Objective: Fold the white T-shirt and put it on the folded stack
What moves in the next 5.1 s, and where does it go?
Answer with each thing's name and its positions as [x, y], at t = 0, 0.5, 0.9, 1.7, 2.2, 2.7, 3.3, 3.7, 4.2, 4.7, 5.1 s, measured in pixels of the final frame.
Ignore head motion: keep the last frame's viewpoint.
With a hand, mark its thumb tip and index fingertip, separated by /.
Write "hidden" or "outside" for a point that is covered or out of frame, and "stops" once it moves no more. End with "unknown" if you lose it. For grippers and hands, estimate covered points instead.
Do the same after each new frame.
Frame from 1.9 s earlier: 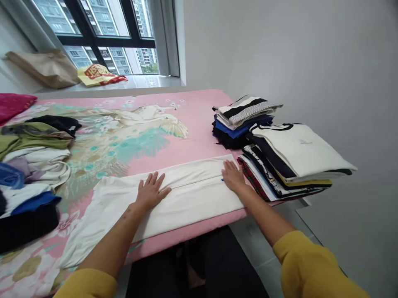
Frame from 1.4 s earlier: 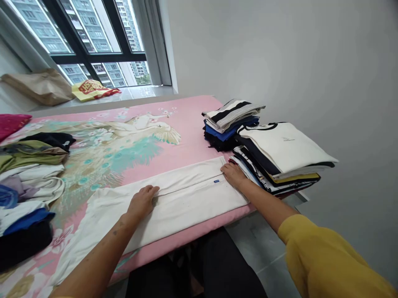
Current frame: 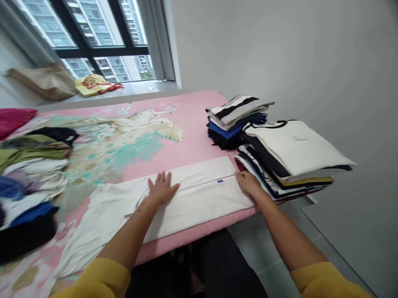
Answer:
white T-shirt with black lettering: [163, 207] [179, 205] [179, 205] [171, 203] [150, 215] [142, 219] [153, 202] [181, 202] [185, 200] [151, 208] [161, 208]
left hand: [181, 183]/[173, 172] [114, 246]/[116, 232] [138, 210]/[136, 199] [165, 204]/[162, 192] [134, 266]/[132, 250] [126, 275]/[130, 261] [199, 164]/[198, 162] [205, 161]/[203, 163] [208, 159]/[207, 158] [217, 178]/[209, 163] [197, 190]/[192, 178]
right hand: [238, 172]/[239, 178] [235, 174]/[240, 179] [236, 172]/[239, 177] [235, 172]/[237, 174] [201, 178]/[203, 176] [205, 187]/[204, 183] [220, 222]/[216, 209] [223, 221]/[215, 208] [214, 216]/[208, 211] [215, 218]/[211, 203] [215, 204]/[218, 194]

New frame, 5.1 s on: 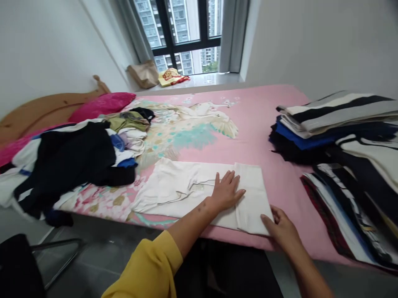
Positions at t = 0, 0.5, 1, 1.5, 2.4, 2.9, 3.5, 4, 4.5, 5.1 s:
white T-shirt with black lettering: [202, 192] [172, 197] [167, 189] [158, 194] [167, 194] [162, 193] [172, 191] [187, 190] [203, 192] [206, 205]
left hand: [244, 190]/[240, 176] [163, 218]/[168, 206] [132, 245]/[140, 241] [145, 201]/[143, 201] [141, 205]/[136, 199] [147, 204]/[153, 194] [145, 198]/[141, 189] [160, 196]/[164, 187] [168, 175]/[181, 178] [179, 228]/[179, 219]
right hand: [262, 213]/[266, 205] [192, 194]/[204, 172] [144, 202]/[161, 184] [168, 202]/[176, 194] [184, 207]/[193, 198] [178, 209]/[178, 196] [194, 173]/[198, 169] [207, 166]/[208, 163] [176, 246]/[172, 226] [237, 222]/[240, 224]

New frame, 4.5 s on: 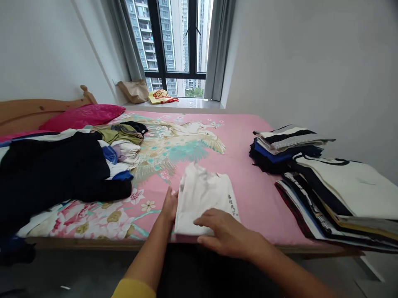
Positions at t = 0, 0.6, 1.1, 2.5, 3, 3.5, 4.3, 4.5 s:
white T-shirt with black lettering: [206, 199] [209, 211] stops
left hand: [174, 184]/[186, 187] [187, 235]/[183, 228] [183, 194]/[181, 204] [181, 192]/[183, 200] [183, 195]/[180, 198] [183, 190]/[180, 194] [178, 186]/[175, 195] [180, 187]/[176, 196]
right hand: [202, 237]/[194, 223] [237, 224]/[238, 226] [240, 208]/[239, 208] [243, 206]/[241, 211] unknown

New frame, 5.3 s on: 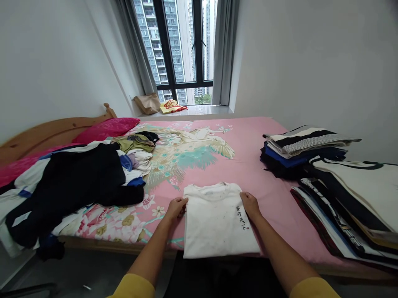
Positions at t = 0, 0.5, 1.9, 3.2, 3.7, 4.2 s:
white T-shirt with black lettering: [218, 219] [217, 220] [217, 222] [222, 229] outside outside
left hand: [188, 197]/[183, 204] [189, 203]/[186, 207] [195, 223]/[198, 213] [201, 219]/[203, 215] [355, 191]/[342, 174] [380, 156]/[372, 150]
right hand: [241, 192]/[241, 199] [240, 196]/[239, 201] [243, 222]/[242, 207] [250, 211]/[245, 206] outside outside

